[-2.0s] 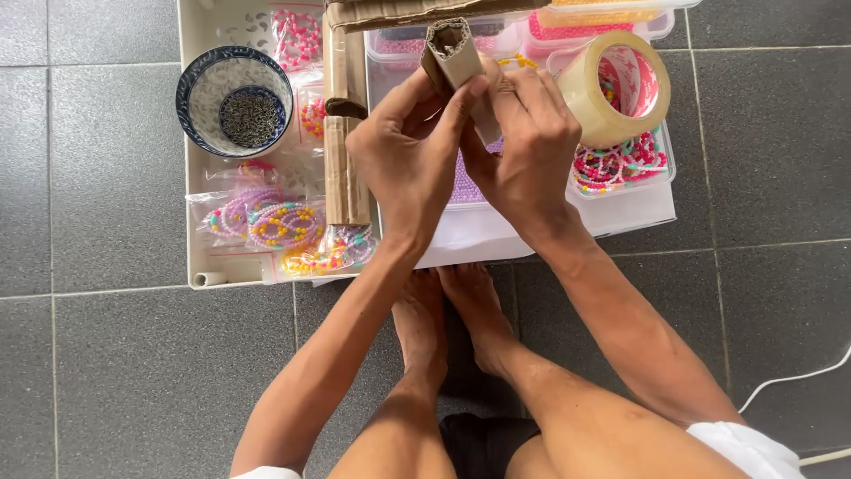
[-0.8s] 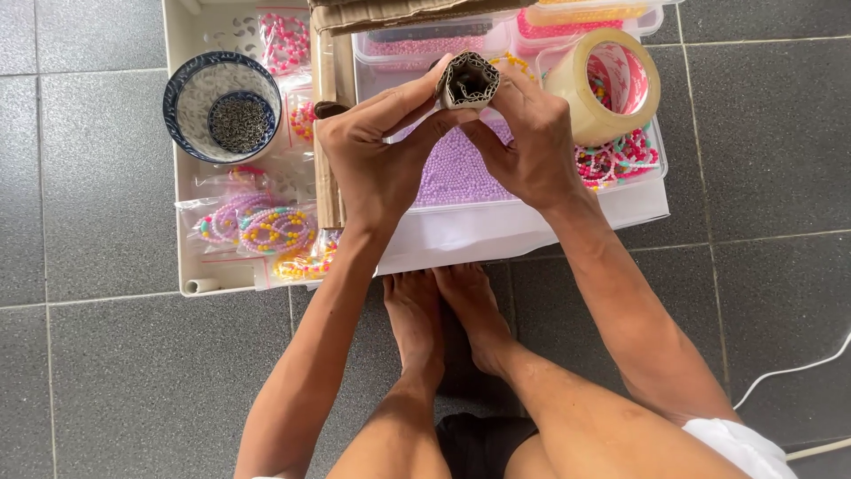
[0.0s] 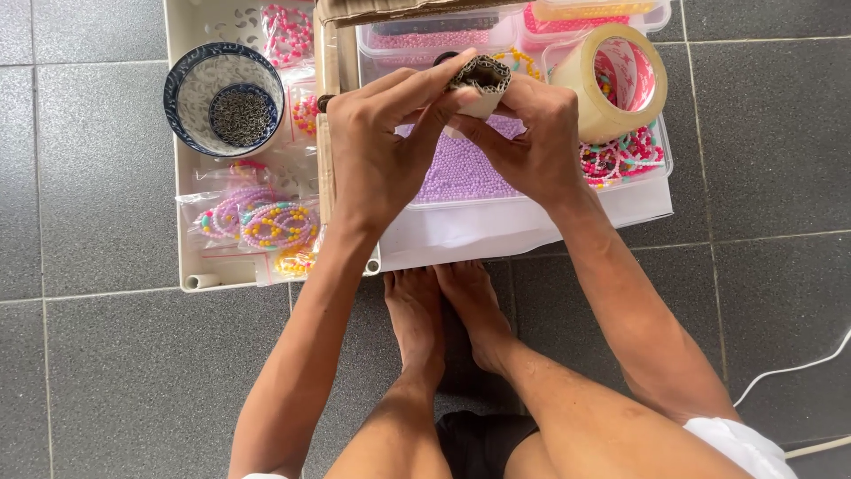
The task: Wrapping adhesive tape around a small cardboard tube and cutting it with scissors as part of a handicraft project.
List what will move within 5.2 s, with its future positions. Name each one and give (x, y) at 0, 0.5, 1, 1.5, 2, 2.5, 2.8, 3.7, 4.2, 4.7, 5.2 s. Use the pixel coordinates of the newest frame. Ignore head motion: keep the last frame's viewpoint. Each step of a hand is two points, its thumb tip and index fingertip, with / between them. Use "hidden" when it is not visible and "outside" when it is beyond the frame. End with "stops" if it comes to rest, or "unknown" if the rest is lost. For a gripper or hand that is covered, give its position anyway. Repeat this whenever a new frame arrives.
small rolled cardboard tube: (479, 88) (457, 79) (450, 72) (465, 65) (467, 78) (465, 92) (463, 99) (463, 105) (456, 86) (452, 89) (466, 95)
left hand: (469, 97)/(470, 50) (423, 54)/(416, 22) (399, 52)/(405, 30) (475, 94)/(429, 5) (471, 132)/(447, 30) (462, 128)/(440, 58) (448, 128)/(440, 71) (442, 126)/(439, 68) (441, 121)/(433, 43) (454, 81)/(448, 63) (461, 91)/(437, 54)
right hand: (449, 124)/(461, 99) (429, 138)/(464, 87) (435, 140)/(457, 47) (447, 102)/(480, 30) (456, 100)/(476, 61) (437, 121)/(473, 73) (461, 109)/(462, 84) (469, 101)/(476, 89) (450, 112)/(473, 78) (452, 97)/(455, 50) (459, 127)/(463, 62)

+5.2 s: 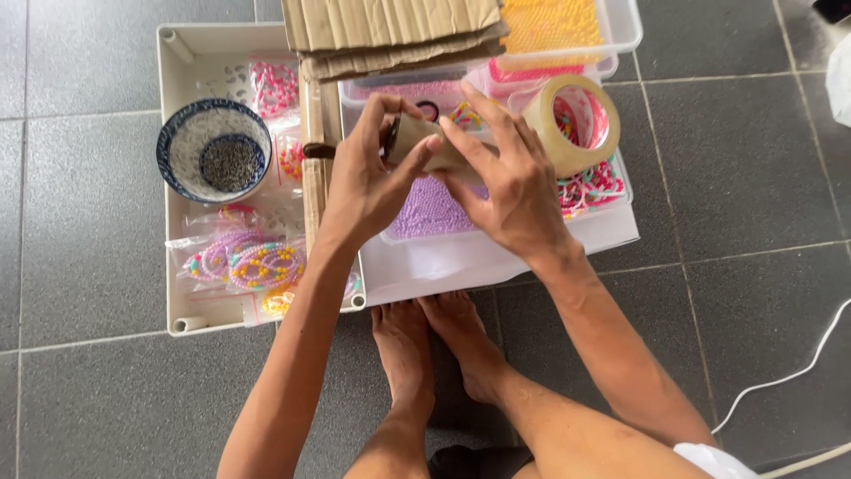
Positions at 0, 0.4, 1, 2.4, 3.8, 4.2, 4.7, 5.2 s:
small rolled cardboard tube: (443, 149) (452, 150) (459, 163) (484, 164) stops
roll of clear packing tape: (572, 125) (571, 123) (581, 119) (558, 96) (575, 117) (580, 113) (567, 118) (567, 117)
strip of clear tape: hidden hidden hidden hidden (417, 9) (474, 106) (493, 132) (495, 128)
left hand: (438, 146)/(415, 117) (441, 142)/(419, 118) (515, 154)/(519, 130) (486, 61)/(498, 64) outside (477, 80)/(467, 77) (495, 123)/(484, 114) (485, 101)/(480, 103)
right hand: (439, 176)/(439, 121) (537, 131)/(558, 97) (541, 131)/(570, 120) (528, 135)/(553, 108) (545, 147)/(570, 114) (548, 135)/(574, 112) (528, 140)/(552, 118) (550, 106)/(523, 107)

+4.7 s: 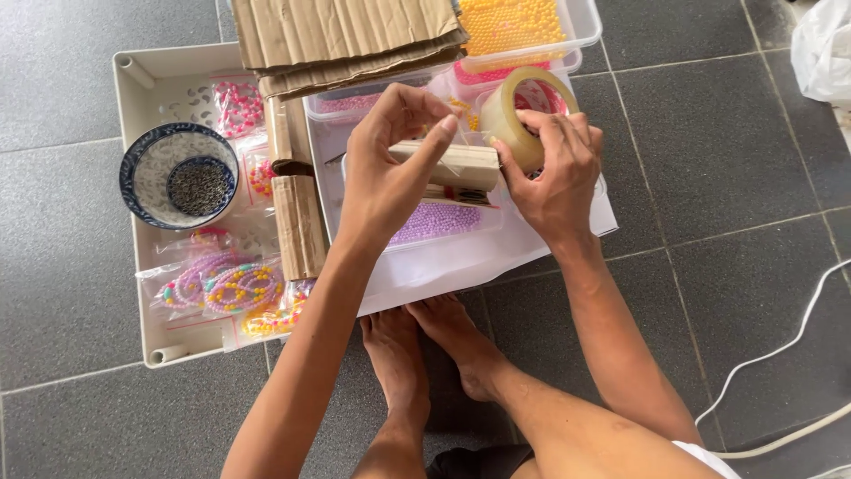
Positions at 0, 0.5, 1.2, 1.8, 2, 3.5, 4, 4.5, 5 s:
small rolled cardboard tube: (448, 170) (448, 170) (405, 174) (406, 177) (401, 174) (402, 174) (394, 170) (389, 159) (433, 128)
strip of clear tape: (453, 136) (456, 132) (400, 104) (392, 86) (388, 85) (395, 83) (371, 58) (352, 61) (274, 33)
left hand: (455, 127)/(444, 119) (440, 106)/(437, 108) (411, 116)/(401, 118) (380, 103)/(378, 109) (378, 96)/(376, 105) (393, 93)/(390, 97) (366, 90)/(365, 90) (350, 94)/(348, 95) (330, 102)/(289, 60)
right hand: (494, 141)/(516, 118) (507, 107)/(484, 109) (416, 192)/(415, 170) (409, 184)/(412, 179) (408, 178)/(412, 174) (400, 169)/(409, 173) (400, 191)/(397, 161) (397, 182)/(407, 154) (422, 157)/(460, 124)

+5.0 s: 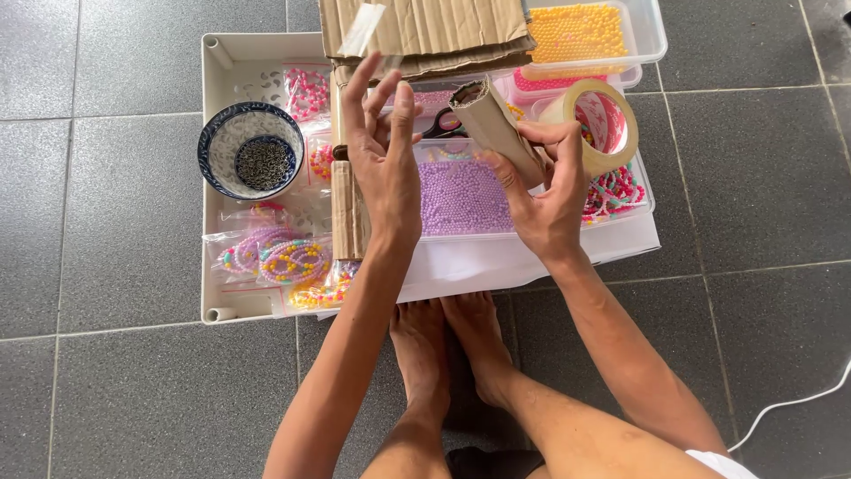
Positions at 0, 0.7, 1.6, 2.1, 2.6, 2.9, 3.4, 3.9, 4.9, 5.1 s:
small rolled cardboard tube: (500, 133) (481, 142) (475, 149) (470, 146) (467, 148) (457, 146) (456, 139) (455, 142) (445, 130) (447, 130)
strip of clear tape: (364, 35) (391, 65) (417, 59) (410, 51) (381, 52) (392, 51) (404, 47) (401, 45) (394, 42) (401, 44)
left hand: (407, 101)/(372, 60) (496, 152)/(390, 77) (486, 144)/(476, 125) (474, 146)/(396, 76) (471, 145)/(375, 80) (467, 142)/(378, 75) (475, 137)/(393, 74) (477, 137)/(386, 68) (464, 130)/(379, 62) (469, 133)/(390, 65)
right hand: (486, 160)/(525, 131) (473, 174)/(510, 145) (473, 175)/(493, 161) (478, 169)/(492, 162) (483, 169)/(498, 158) (478, 162)/(493, 147) (475, 163)/(481, 139) (469, 174)/(477, 140) (441, 181)/(465, 129) (449, 175)/(473, 126)

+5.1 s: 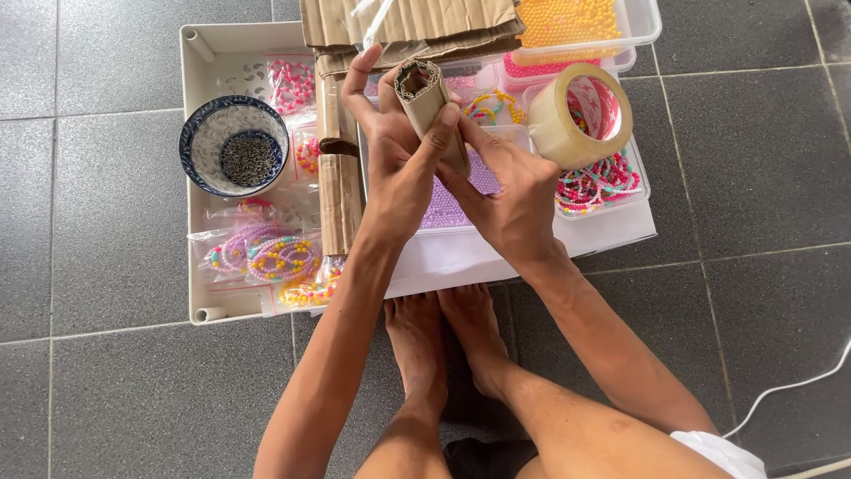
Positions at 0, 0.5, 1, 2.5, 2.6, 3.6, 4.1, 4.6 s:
small rolled cardboard tube: (432, 116) (432, 117) (433, 119) (457, 187) (455, 186) (473, 200) (403, 174) (400, 181)
strip of clear tape: (380, 24) (387, 31) (386, 32) (447, 54) (443, 50) (480, 58) (440, 141) (423, 154)
left hand: (454, 118)/(370, 48) (463, 124)/(376, 57) (445, 117)/(374, 54) (476, 159)/(428, 85) (474, 161)/(426, 83) (507, 183)/(442, 73) (408, 116)/(410, 132) (395, 111)/(402, 139)
right hand: (435, 163)/(458, 110) (452, 162)/(458, 127) (444, 162)/(459, 116) (451, 122)/(450, 91) (451, 112)/(452, 84) (524, 30)/(524, 16) (469, 140)/(466, 127) (442, 178)/(439, 152)

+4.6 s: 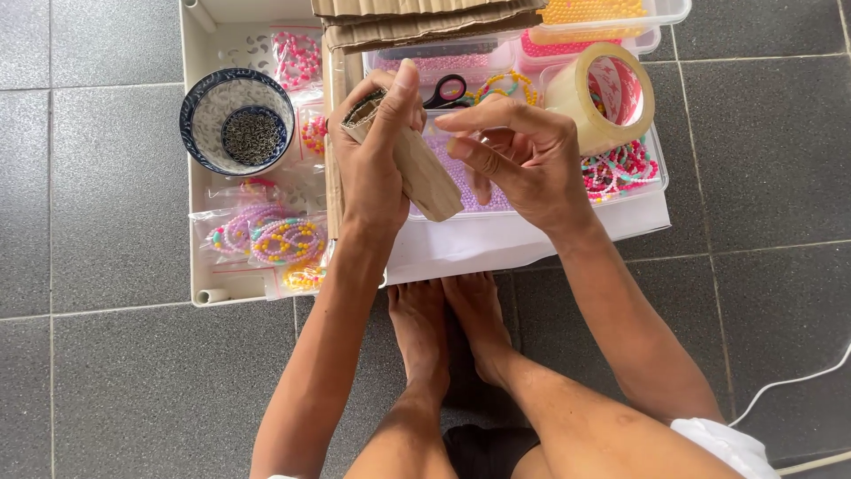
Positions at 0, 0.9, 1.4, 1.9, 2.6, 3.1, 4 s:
small rolled cardboard tube: (410, 160) (432, 170) (434, 169) (435, 158) (435, 158) (409, 138) (401, 139)
strip of clear tape: (433, 130) (428, 133) (435, 135) (446, 139) (450, 148) (460, 155) (457, 165)
left hand: (405, 83)/(412, 114) (421, 74)/(428, 109) (404, 76)/(426, 109) (461, 107)/(401, 80) (444, 92)/(401, 83) (398, 60)/(347, 62) (386, 70)/(338, 71)
right hand: (454, 157)/(451, 129) (434, 153)/(442, 124) (435, 149)/(442, 126) (446, 144)/(459, 122) (439, 142)/(476, 43) (445, 174)/(467, 88) (468, 186)/(454, 130)

